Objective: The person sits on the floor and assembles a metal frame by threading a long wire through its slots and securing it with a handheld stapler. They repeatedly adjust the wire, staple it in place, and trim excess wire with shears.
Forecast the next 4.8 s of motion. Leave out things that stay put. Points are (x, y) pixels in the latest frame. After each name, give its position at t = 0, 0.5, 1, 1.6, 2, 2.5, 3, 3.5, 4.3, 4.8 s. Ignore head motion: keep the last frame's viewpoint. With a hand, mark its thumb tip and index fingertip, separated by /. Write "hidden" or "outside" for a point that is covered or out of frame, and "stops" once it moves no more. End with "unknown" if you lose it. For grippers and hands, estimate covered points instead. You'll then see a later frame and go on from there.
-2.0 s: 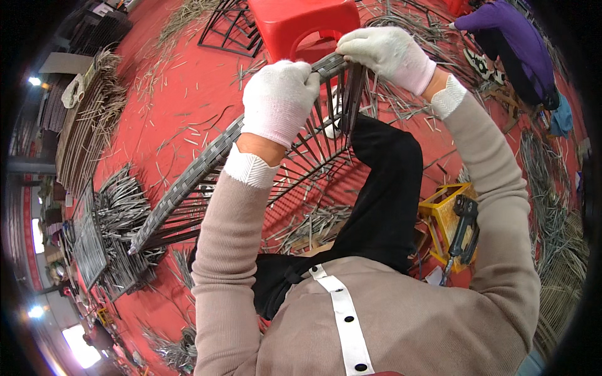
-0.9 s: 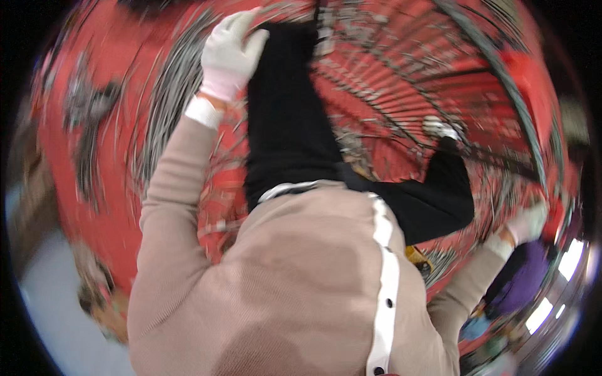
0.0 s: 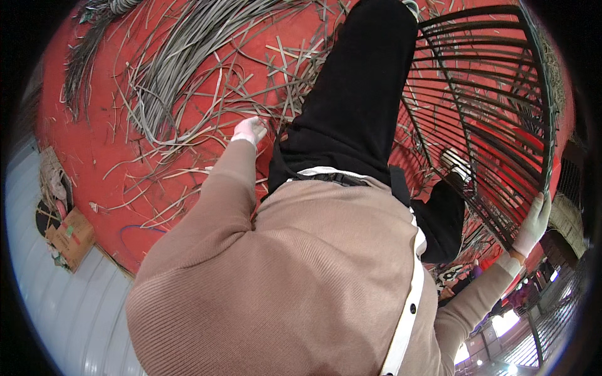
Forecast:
metal frame with grey wicker slats: (480, 113) (468, 114) (451, 92) (451, 92) (448, 84) (450, 91) (449, 90) (461, 78) (461, 89) (450, 101)
long grey wicker strip: (263, 120) (297, 47) (491, 160) (475, 234) (487, 227) (483, 230) (477, 228) (515, 250) (518, 253) (494, 172)
left hand: (255, 117)/(258, 118) (298, 44)/(303, 39) outside (479, 237)/(478, 228) (488, 223)/(488, 215) (490, 232)/(488, 221) (492, 238)/(490, 232) (516, 250)/(516, 243) (519, 249)/(520, 233) (506, 233)/(507, 225)
right hand: (540, 195)/(544, 189) (539, 198)/(552, 196) (500, 219)/(491, 202) (473, 238)/(473, 231) (500, 225)/(498, 228) (500, 236)/(501, 233) (491, 237)/(496, 235) (511, 260)/(510, 258) (516, 275)/(520, 270) (512, 246)/(514, 253)

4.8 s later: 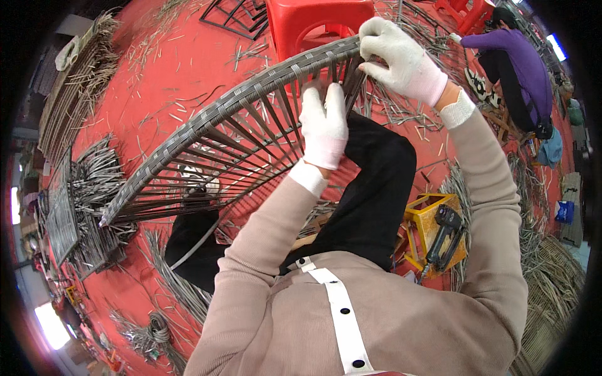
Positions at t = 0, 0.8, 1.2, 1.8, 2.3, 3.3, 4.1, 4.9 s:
metal frame with grey wicker slats: (249, 141) (246, 143) (216, 152) (258, 139) (238, 152) (277, 142) (275, 141) (267, 141)
long grey wicker strip: (212, 230) (222, 254) (337, 153) (316, 120) (221, 167) (288, 127) (264, 131) (220, 144)
left hand: (341, 94)/(333, 86) (346, 77)/(348, 73) (341, 54)/(331, 63) (322, 57)/(318, 73) (108, 270)/(110, 282) (261, 83)/(276, 110) (221, 136)/(247, 135) (201, 162)/(219, 157)
right hand: (365, 68)/(373, 60) (360, 66)/(360, 50) (359, 52)/(364, 48) (348, 38)/(342, 31) (336, 75)/(335, 67) (331, 53)/(323, 43) (278, 91)/(271, 79) (234, 129)/(234, 121)

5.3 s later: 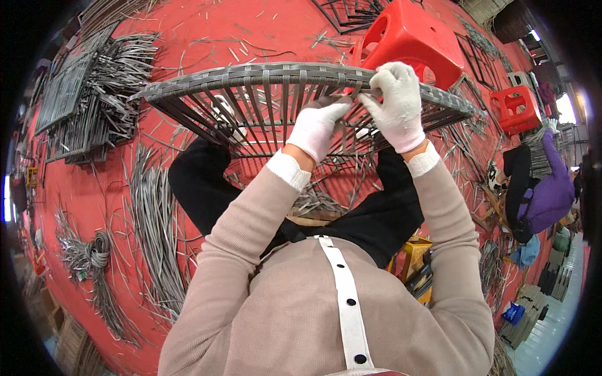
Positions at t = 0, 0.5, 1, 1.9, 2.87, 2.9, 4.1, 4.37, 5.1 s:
metal frame with grey wicker slats: (287, 113) (304, 110) (305, 109) (307, 115) (275, 116) (274, 116) (267, 128) (274, 130) (250, 131)
long grey wicker strip: (346, 118) (194, 105) (227, 137) (297, 127) (263, 156) (263, 156) (244, 189) (235, 192) (174, 135)
left hand: (344, 98)/(347, 95) (87, 135)/(98, 143) (309, 106)/(309, 97) (288, 45)/(291, 69) (206, 66)/(223, 79) (213, 73)/(231, 79) (212, 91)/(226, 81) (190, 67)/(193, 80) (140, 135)/(153, 121)
right hand: (365, 91)/(378, 84) (346, 84)/(346, 82) (335, 91)/(339, 86) (333, 64)/(345, 59) (260, 76)/(262, 70) (261, 78)/(264, 71) (221, 79)/(224, 76) (223, 73)/(233, 62) (191, 92)/(195, 83)

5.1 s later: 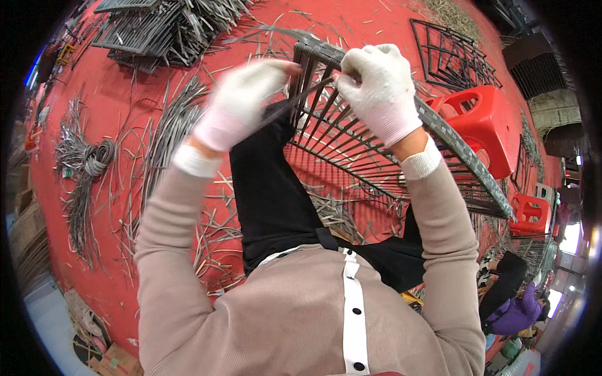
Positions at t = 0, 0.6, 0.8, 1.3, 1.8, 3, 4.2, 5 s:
metal frame with grey wicker slats: (376, 150) (377, 145) (374, 144) (373, 145) (376, 145) (400, 112) (443, 144) (450, 162)
long grey wicker strip: (292, 102) (277, 147) (283, 152) (298, 141) (290, 163) hidden (439, 261) (457, 256)
left hand: (251, 76)/(269, 70) (319, 17)/(314, 37) (268, 24)/(279, 41) (300, 75)/(291, 71) (297, 91)/(306, 86) (116, 90)/(122, 86) (420, 181)/(431, 133) (432, 205)/(438, 212)
right hand: (340, 75)/(349, 71) (348, 51)/(365, 49) (318, 49)/(314, 43) (311, 67)/(315, 64) (308, 63)/(309, 55) (451, 80)/(458, 78) (431, 192)/(439, 168) (453, 238)/(438, 243)

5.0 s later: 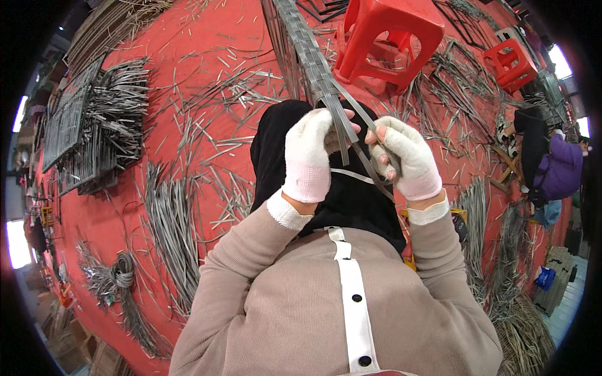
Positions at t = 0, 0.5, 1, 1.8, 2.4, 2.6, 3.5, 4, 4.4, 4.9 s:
metal frame with grey wicker slats: (303, 61) (309, 60) (307, 64) (331, 39) (319, 59) (319, 61) (323, 66) (316, 59) (323, 67) (321, 66)
long grey wicker strip: (376, 132) (383, 153) (354, 126) stops
black pneumatic stapler: (459, 227) (459, 227) (459, 227) (459, 227) (459, 227) (459, 227) (459, 227) (453, 238) (463, 223) (377, 165)
left hand: (324, 110)/(346, 111) (320, 109)/(343, 112) (325, 112)/(329, 132) (338, 84)/(355, 60) (321, 104)/(312, 91) (329, 106)/(328, 109) (343, 110)/(348, 117) (332, 110)/(334, 109) (342, 108)/(342, 106) (329, 103)/(332, 96)
right hand: (382, 120)/(372, 138) (355, 95)/(347, 95) (331, 109)/(329, 96) (358, 101)/(350, 112) (337, 114)/(325, 119) (336, 116)/(320, 118) (344, 123)/(330, 130) (437, 250)/(453, 248) (461, 218)/(462, 218) (375, 178)/(383, 139)

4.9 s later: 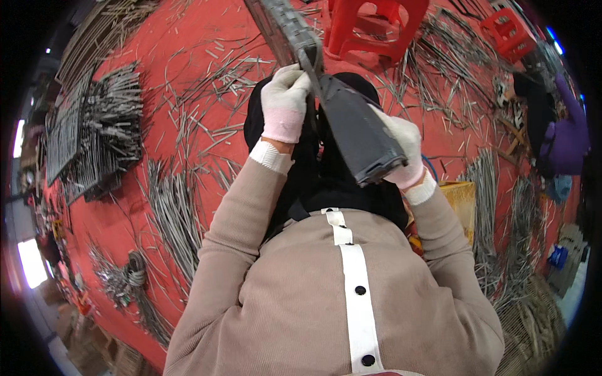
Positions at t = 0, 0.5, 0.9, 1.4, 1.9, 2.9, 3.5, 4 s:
metal frame with grey wicker slats: (292, 39) (288, 30) (288, 27) (281, 31) (281, 37) (268, 45) (267, 47) (286, 37)
black pneumatic stapler: (356, 130) (353, 119) (346, 123) (467, 175) (465, 213) stops
metal shears: hidden hidden hidden hidden hidden hidden (424, 151) (374, 74)
left hand: (305, 75)/(308, 67) (298, 74)/(305, 72) (303, 78)/(308, 71) (290, 79)/(294, 74) (250, 93)/(262, 95) (245, 98)/(252, 102) (269, 92)/(278, 99) (304, 88)/(305, 78)
right hand: (359, 146)/(360, 102) (349, 136)/(349, 96) (345, 136)/(345, 101) (459, 191)/(460, 178) (446, 192)/(453, 184) (355, 190)/(356, 192) (422, 155)/(423, 159) (381, 94)/(368, 81)

